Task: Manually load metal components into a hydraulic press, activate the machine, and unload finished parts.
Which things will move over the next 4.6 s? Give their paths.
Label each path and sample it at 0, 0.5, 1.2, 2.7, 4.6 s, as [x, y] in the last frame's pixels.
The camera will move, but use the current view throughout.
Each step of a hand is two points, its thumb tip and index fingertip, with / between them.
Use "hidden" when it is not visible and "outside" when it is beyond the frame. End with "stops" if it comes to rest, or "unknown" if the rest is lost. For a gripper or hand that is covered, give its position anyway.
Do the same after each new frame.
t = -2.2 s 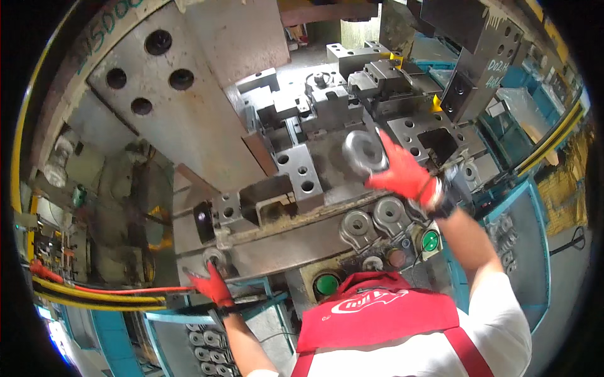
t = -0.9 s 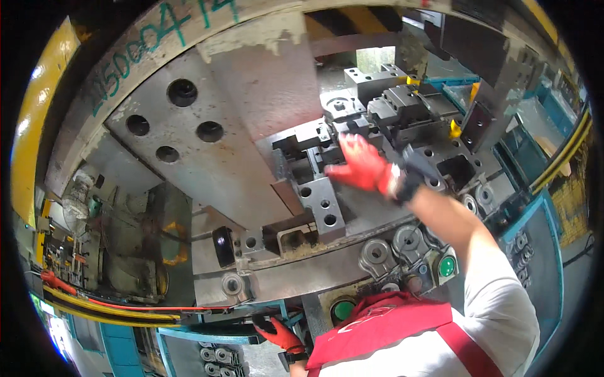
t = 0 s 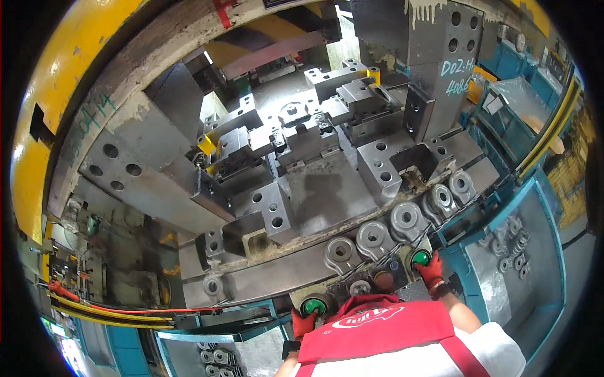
stamped steel ring bracket: [293, 112] [293, 112] [293, 112] [263, 286] [212, 284]
left hand: [316, 312]/[296, 307] [317, 313]/[292, 310] [322, 269]/[308, 256] [291, 300]/[246, 285] [236, 314]/[221, 316]
right hand: [414, 266]/[437, 250] [414, 267]/[437, 249] [415, 266]/[436, 249] [345, 272]/[339, 249] [293, 124]/[301, 115]

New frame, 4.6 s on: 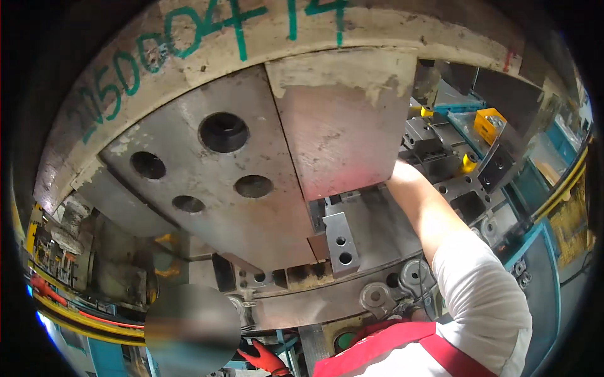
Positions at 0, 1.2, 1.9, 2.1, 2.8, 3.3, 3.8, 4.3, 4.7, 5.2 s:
stamped steel ring bracket: hidden [364, 134] [364, 134] [364, 134] [364, 134] [362, 129] [392, 263] [236, 312] [233, 297] [231, 304]
stamped steel ring bracket: [376, 298] [376, 298] [376, 298] [376, 298] [376, 298] [376, 298] [375, 296] [375, 295] [375, 300] [392, 211]
left hand: [255, 338]/[236, 338] [349, 336]/[321, 332] [342, 339]/[322, 331] [341, 338]/[318, 331] [389, 168]/[354, 145] [377, 138]/[338, 120] [401, 288]/[359, 253] [258, 324]/[214, 316] [250, 305]/[214, 293] [234, 320]/[207, 319]
right hand: [347, 146]/[355, 138] [446, 296]/[462, 282] [439, 302]/[459, 286] [438, 302]/[459, 286] [437, 305]/[457, 290] [441, 305]/[458, 294] [406, 299]/[411, 274] [375, 315]/[379, 277] [378, 318]/[380, 278] [394, 235]/[404, 182]

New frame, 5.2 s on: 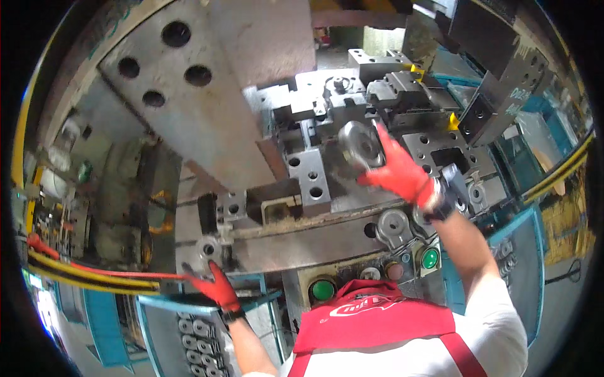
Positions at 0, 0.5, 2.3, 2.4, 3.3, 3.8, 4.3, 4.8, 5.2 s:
stamped steel ring bracket: [361, 146] hidden hidden hidden [359, 80] [347, 79] [349, 80] [299, 258] [252, 250]
left hand: [211, 263]/[186, 263] [232, 283]/[210, 285] [312, 294]/[291, 287] [313, 294]/[292, 287] [348, 239]/[331, 218] [359, 90]/[327, 71] [367, 101]/[330, 73] [317, 270]/[272, 249] [268, 258]/[233, 245]
right hand: [365, 175]/[379, 125] [338, 95]/[350, 81] [418, 264]/[441, 253] [418, 264]/[441, 253] [418, 265]/[436, 256] [417, 266]/[437, 256] [418, 252]/[429, 233] [390, 244]/[400, 208] [404, 241]/[412, 198]

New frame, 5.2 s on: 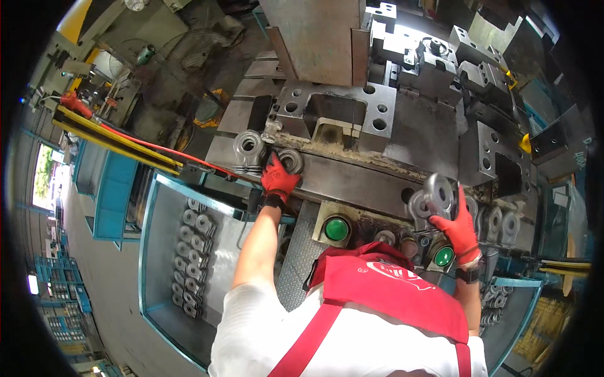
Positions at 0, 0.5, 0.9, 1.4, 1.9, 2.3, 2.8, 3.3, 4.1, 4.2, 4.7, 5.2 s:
stamped steel ring bracket: [438, 195] [447, 63] [443, 54] [439, 45] [439, 45] [439, 45] [439, 45] [439, 45] [439, 45] [437, 43] [452, 63] [310, 182]
left hand: [299, 177]/[271, 151] [296, 181]/[270, 163] [287, 194]/[265, 180] [289, 196]/[269, 183] [327, 229]/[312, 216] [335, 233]/[313, 217] [329, 232]/[308, 217] [331, 234]/[310, 218] [450, 62]/[422, 31] [447, 62]/[423, 31] [451, 93]/[428, 45] [324, 203]/[290, 168]
right hand: [434, 219]/[459, 184] [440, 82]/[472, 63] [424, 51]/[442, 48] [417, 60]/[448, 52] [456, 246]/[474, 243] [438, 258]/[453, 258] [432, 257]/[450, 257] [432, 257]/[450, 258] [426, 263]/[444, 263] [425, 264]/[444, 264] [430, 235]/[451, 224] [420, 226]/[446, 196]

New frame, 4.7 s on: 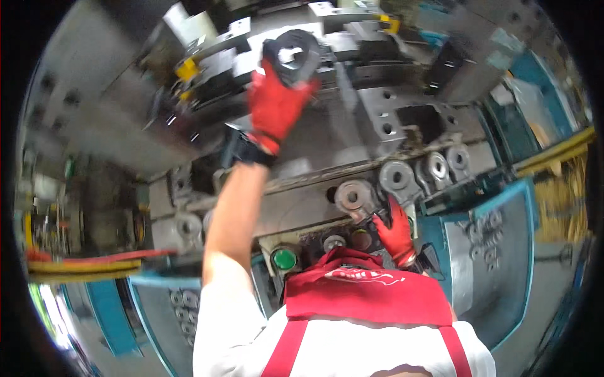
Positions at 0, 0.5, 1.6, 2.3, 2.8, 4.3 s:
stamped steel ring bracket: [294, 56] [235, 234] [216, 221] stops
stamped steel ring bracket: [354, 197] [358, 192] [297, 33] hidden hidden [293, 39]
left hand: [312, 84]/[267, 51] [258, 245]/[214, 230] [207, 242]/[185, 240] [189, 225]/[166, 228] [186, 220]/[177, 225] [283, 258]/[266, 255]
right hand: [375, 219]/[392, 197] [364, 213]/[374, 173] [288, 44]/[321, 27] [282, 47]/[293, 26] [346, 167]/[342, 142] [397, 230]/[414, 217]

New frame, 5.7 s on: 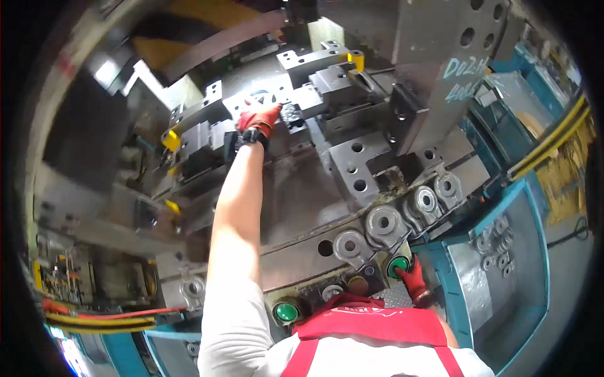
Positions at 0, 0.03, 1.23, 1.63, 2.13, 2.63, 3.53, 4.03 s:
stamped steel ring bracket: [261, 98] [262, 98] [250, 100] [272, 273] [218, 276] [215, 280] stops
stamped steel ring bracket: [384, 222] [384, 222] [384, 222] [388, 217] [386, 220] [348, 237] [276, 151] [244, 113]
left hand: [284, 108]/[247, 98] [283, 105]/[246, 96] [276, 115]/[227, 103] [294, 291]/[241, 270] [236, 281]/[202, 274] [227, 288]/[201, 286] [224, 306]/[205, 307] [256, 310]/[246, 305]
right hand: [395, 271]/[413, 255] [395, 272]/[413, 255] [409, 254]/[427, 238] [393, 235]/[407, 199] [394, 233]/[405, 198] [366, 256]/[379, 205] [263, 111]/[275, 102] [331, 247]/[337, 213]

